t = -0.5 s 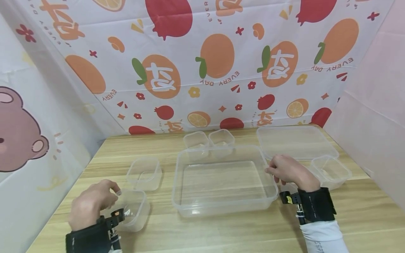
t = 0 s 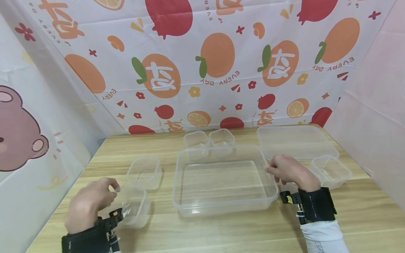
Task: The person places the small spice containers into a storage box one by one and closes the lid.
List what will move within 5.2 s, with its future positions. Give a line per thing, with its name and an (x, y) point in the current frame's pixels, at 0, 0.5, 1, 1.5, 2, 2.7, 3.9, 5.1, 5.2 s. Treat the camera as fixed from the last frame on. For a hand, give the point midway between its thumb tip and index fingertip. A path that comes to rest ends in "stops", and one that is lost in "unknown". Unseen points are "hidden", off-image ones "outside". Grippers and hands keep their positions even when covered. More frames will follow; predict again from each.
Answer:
small clear plastic container: hidden (131, 199) (137, 193) (143, 187) (150, 180) (159, 172) (183, 160) (189, 161) (189, 161)

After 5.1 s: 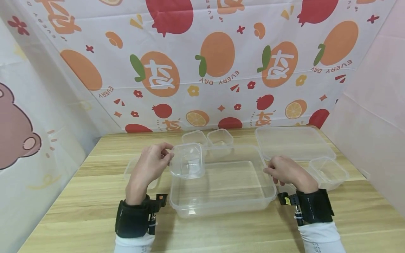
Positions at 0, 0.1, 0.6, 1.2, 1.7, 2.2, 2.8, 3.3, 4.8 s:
left hand: (161, 153) (162, 153) (163, 155) (164, 157) (165, 157) (164, 157) (165, 157) (165, 156) (172, 177)

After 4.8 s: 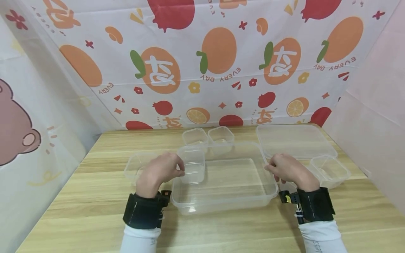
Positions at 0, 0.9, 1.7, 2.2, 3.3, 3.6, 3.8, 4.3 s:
left hand: (172, 175) (171, 171) (167, 163) (154, 162) (137, 163) (128, 163) (126, 163) (121, 163)

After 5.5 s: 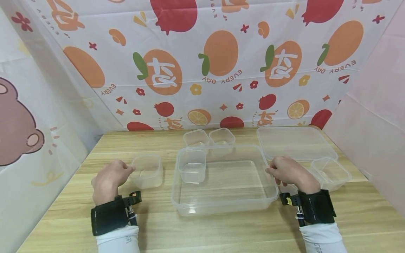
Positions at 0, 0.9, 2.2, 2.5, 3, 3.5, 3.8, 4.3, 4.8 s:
small clear plastic container: (147, 171) (147, 171) (149, 168) (149, 167) (151, 163) (151, 155) (152, 152) (157, 152) (159, 152)
left hand: (119, 172) (120, 175) (119, 170) (121, 169) (120, 166) (120, 159) (121, 155) (124, 155) (127, 153)

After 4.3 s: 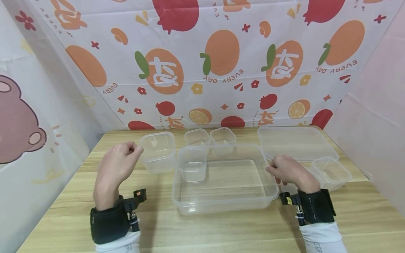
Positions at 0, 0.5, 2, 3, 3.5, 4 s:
small clear plastic container: (158, 151) (161, 150) (184, 144) (195, 142) (202, 141) (207, 142)
left hand: (126, 153) (129, 151) (152, 147) (162, 145) (169, 143) (175, 144)

